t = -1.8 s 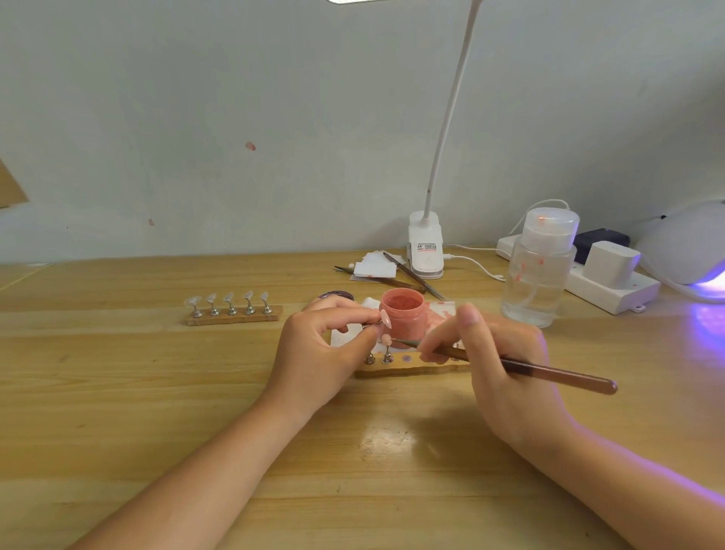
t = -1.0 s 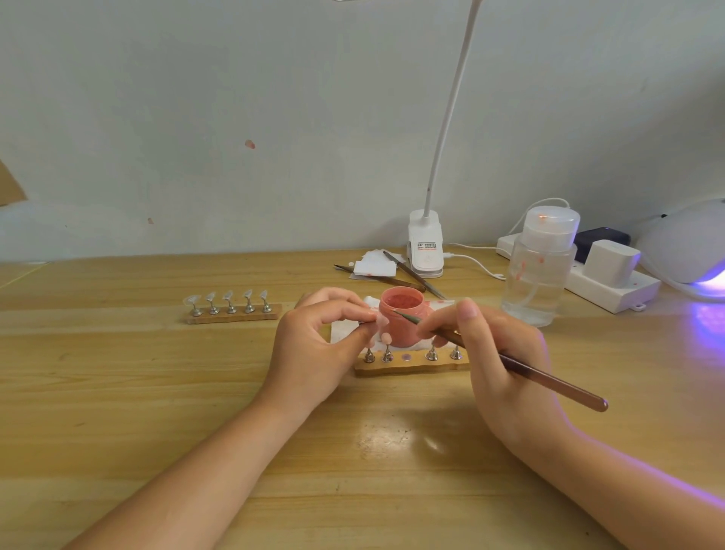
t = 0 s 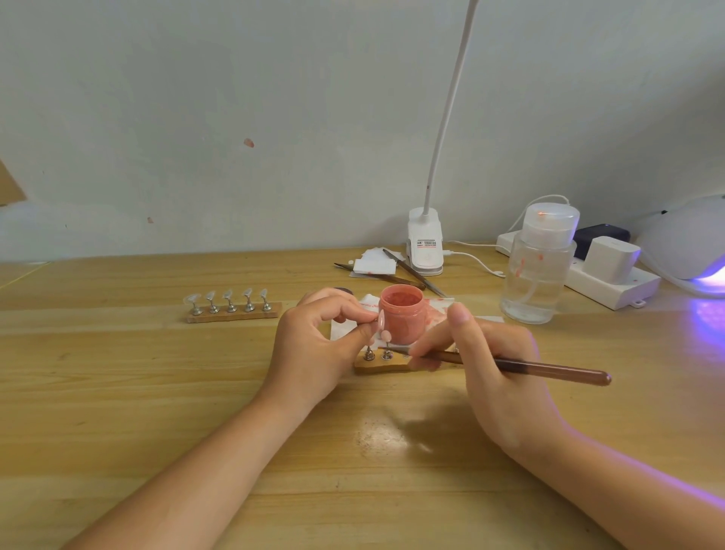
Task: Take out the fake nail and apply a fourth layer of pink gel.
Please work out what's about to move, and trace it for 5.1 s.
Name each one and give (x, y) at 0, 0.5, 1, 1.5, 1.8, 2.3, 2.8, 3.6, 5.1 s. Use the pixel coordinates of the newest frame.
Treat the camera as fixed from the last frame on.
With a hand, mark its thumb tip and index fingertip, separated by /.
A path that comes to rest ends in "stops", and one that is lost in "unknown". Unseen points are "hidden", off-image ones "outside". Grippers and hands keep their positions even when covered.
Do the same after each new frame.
brown-handled nail brush: (496, 363) (491, 356) (491, 351) (501, 354) (500, 352) (493, 352) (484, 354) (475, 354) (505, 351)
left hand: (377, 321)/(379, 323) (377, 320)/(377, 321) (378, 321)/(377, 322) (377, 320)/(377, 323) (377, 321)/(376, 321) (376, 322)/(377, 323) (377, 321)/(378, 321) (374, 318)/(383, 312) (388, 317)/(393, 316)
right hand: (443, 302)/(410, 355) (437, 297)/(405, 347) (449, 293)/(407, 332) (459, 297)/(412, 338) (457, 295)/(410, 336) (454, 298)/(409, 344) (441, 301)/(403, 344) (430, 303)/(398, 328) (480, 283)/(432, 312)

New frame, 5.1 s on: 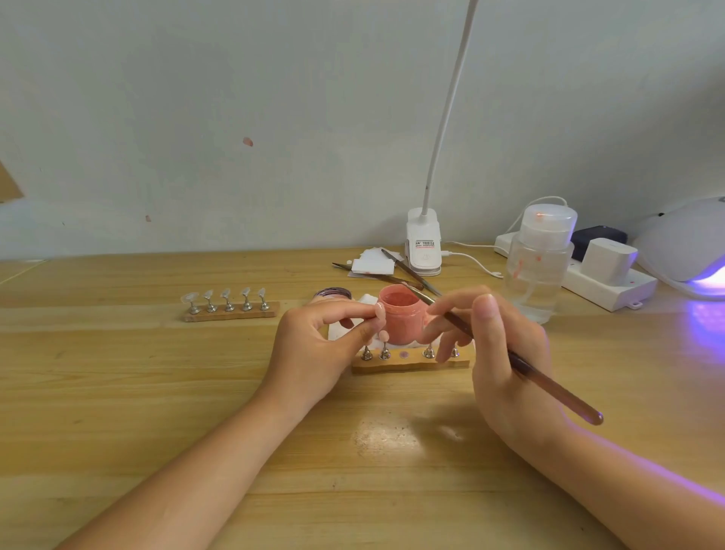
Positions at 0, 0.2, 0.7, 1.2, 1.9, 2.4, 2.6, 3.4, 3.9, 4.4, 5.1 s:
brown-handled nail brush: (502, 352) (480, 363) (496, 361) (450, 356) (452, 359) (472, 358) (471, 363) (450, 372) (520, 287) (430, 245) (471, 244)
fake nail on metal peg: (379, 314) (384, 318) (381, 316) (398, 330) (404, 347) stops
fake nail on metal peg: (428, 350) (428, 350) (428, 350) (428, 350) (428, 350) (428, 350) (434, 342) (409, 336) (392, 325) (387, 309) (390, 308)
left hand: (386, 317)/(391, 316) (386, 322)/(394, 320) (383, 321)/(394, 319) (404, 337)/(412, 302) (409, 366)/(391, 336) (406, 368)/(392, 328) (405, 369)/(391, 328) (411, 348)/(414, 332) (392, 335)/(398, 311) (385, 322)/(390, 314) (385, 324)/(390, 317)
right hand: (478, 284)/(430, 312) (444, 306)/(404, 337) (435, 308)/(418, 329) (384, 343)/(401, 316) (392, 348)/(405, 328) (407, 351)/(423, 323) (413, 354)/(423, 330) (389, 352)/(398, 325) (460, 257)/(427, 275) (380, 251)/(416, 272) (425, 229)/(448, 259)

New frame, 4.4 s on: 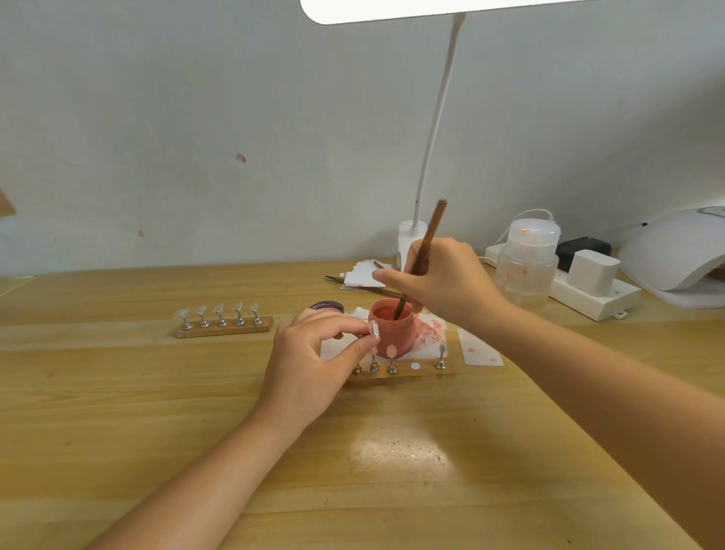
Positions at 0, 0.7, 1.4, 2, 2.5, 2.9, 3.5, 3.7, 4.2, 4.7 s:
brown-handled nail brush: (419, 261) (459, 259) (501, 301) (497, 370) (492, 376) (477, 372) (495, 370) (486, 369) stops
right hand: (371, 267)/(406, 287) (414, 244)/(437, 274) (449, 272)/(438, 285) (439, 313)/(410, 360) (436, 316)/(408, 365) (424, 319)/(399, 354) (432, 315)/(407, 360) (428, 313)/(404, 353) (427, 313)/(402, 352) (434, 309)/(403, 347)

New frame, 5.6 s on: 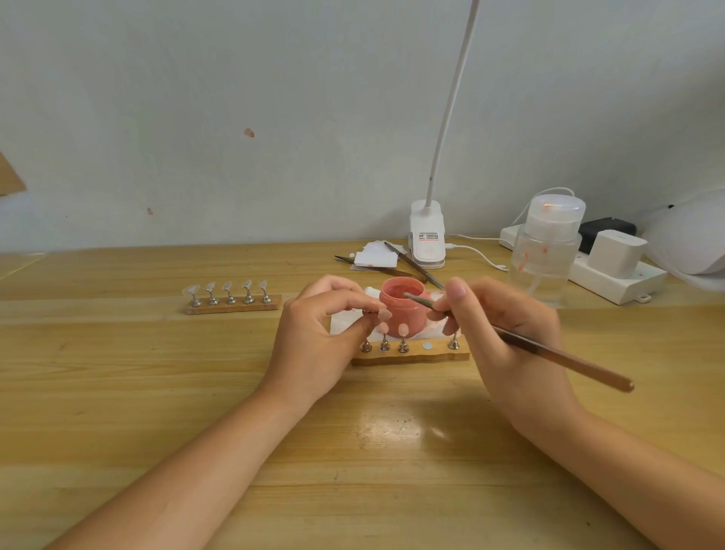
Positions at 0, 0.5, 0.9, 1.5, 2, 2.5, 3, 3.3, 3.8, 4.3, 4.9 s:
brown-handled nail brush: (515, 339) (505, 356) (494, 353) (495, 352) (505, 354) (504, 355) (510, 343) (513, 344) (505, 345) (511, 352) (496, 350)
right hand: (452, 285)/(430, 311) (442, 296)/(415, 344) (436, 297)/(411, 333) (437, 293)/(410, 331) (442, 294)/(414, 333) (428, 299)/(418, 350) (439, 291)/(423, 310) (451, 288)/(421, 328) (443, 285)/(416, 322) (445, 290)/(416, 324) (434, 294)/(408, 327)

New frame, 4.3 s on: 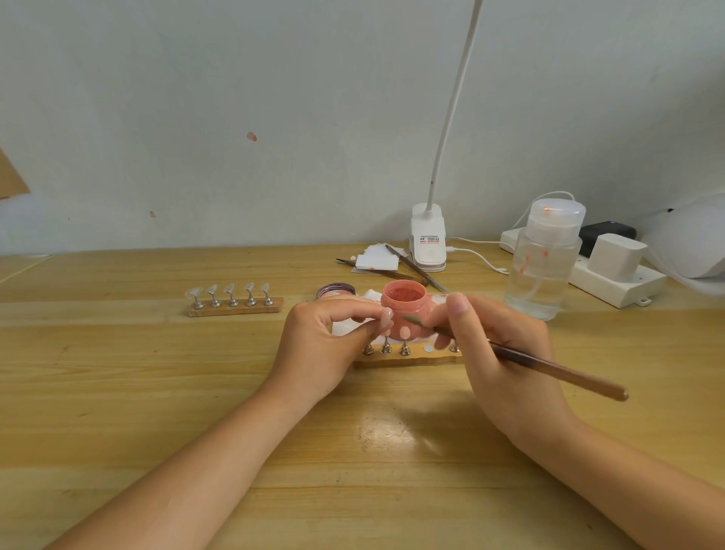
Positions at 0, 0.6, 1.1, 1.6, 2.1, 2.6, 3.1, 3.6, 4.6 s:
brown-handled nail brush: (512, 355) (498, 353) (515, 358) (511, 357) (497, 357) (503, 358) (513, 356) (523, 355) (463, 343)
fake nail on metal peg: (385, 316) (388, 316) (391, 315) (390, 316) (392, 316) (393, 316) (391, 316) (388, 319) (402, 326)
left hand: (390, 319)/(398, 310) (389, 321)/(396, 311) (388, 322)/(397, 312) (383, 325)/(391, 318) (387, 325)/(394, 311) (385, 327)/(394, 317) (391, 323)/(398, 310) (392, 323)/(398, 315) (410, 333)/(414, 311)
right hand: (446, 293)/(418, 327) (436, 297)/(410, 330) (449, 296)/(419, 339) (445, 300)/(416, 343) (446, 299)/(414, 332) (451, 296)/(413, 331) (458, 294)/(418, 333) (457, 292)/(422, 342) (391, 344)/(406, 315)

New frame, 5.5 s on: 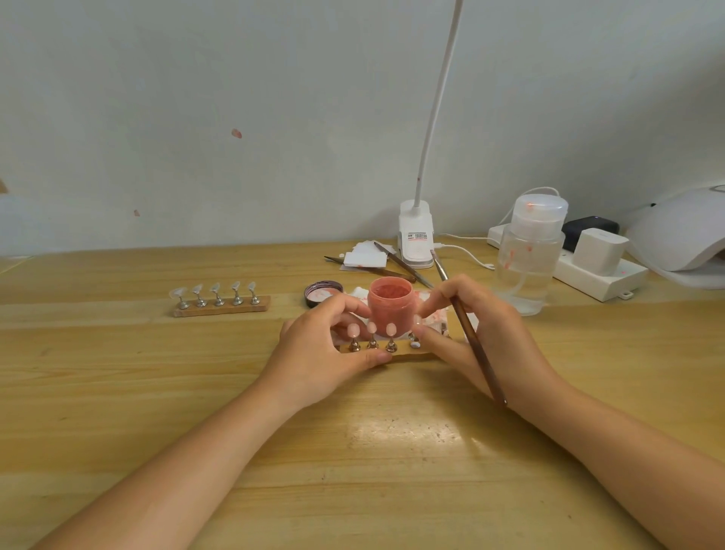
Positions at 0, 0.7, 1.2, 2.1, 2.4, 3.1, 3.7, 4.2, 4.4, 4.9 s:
brown-handled nail brush: (469, 329) (483, 327) (492, 325) (464, 336) (450, 341) (448, 233) (441, 226) (501, 219) (497, 303) (488, 341)
fake nail on metal peg: (443, 330) (443, 330) (444, 332) (408, 321) (398, 318) (365, 300) (365, 299) (366, 299) (367, 300) (370, 305)
left hand: (397, 360)/(375, 316) (391, 356)/(378, 320) (391, 354)/(379, 319) (408, 338)/(404, 325) (407, 334)/(399, 321) (367, 311)/(375, 300) stops
right hand: (408, 332)/(421, 311) (424, 337)/(434, 312) (433, 328)/(442, 311) (397, 323)/(413, 307) (383, 332)/(397, 308) (400, 217)/(401, 255) (392, 216)/(424, 241) (463, 180)/(463, 225) (432, 254)/(411, 270) (425, 282)/(398, 325)

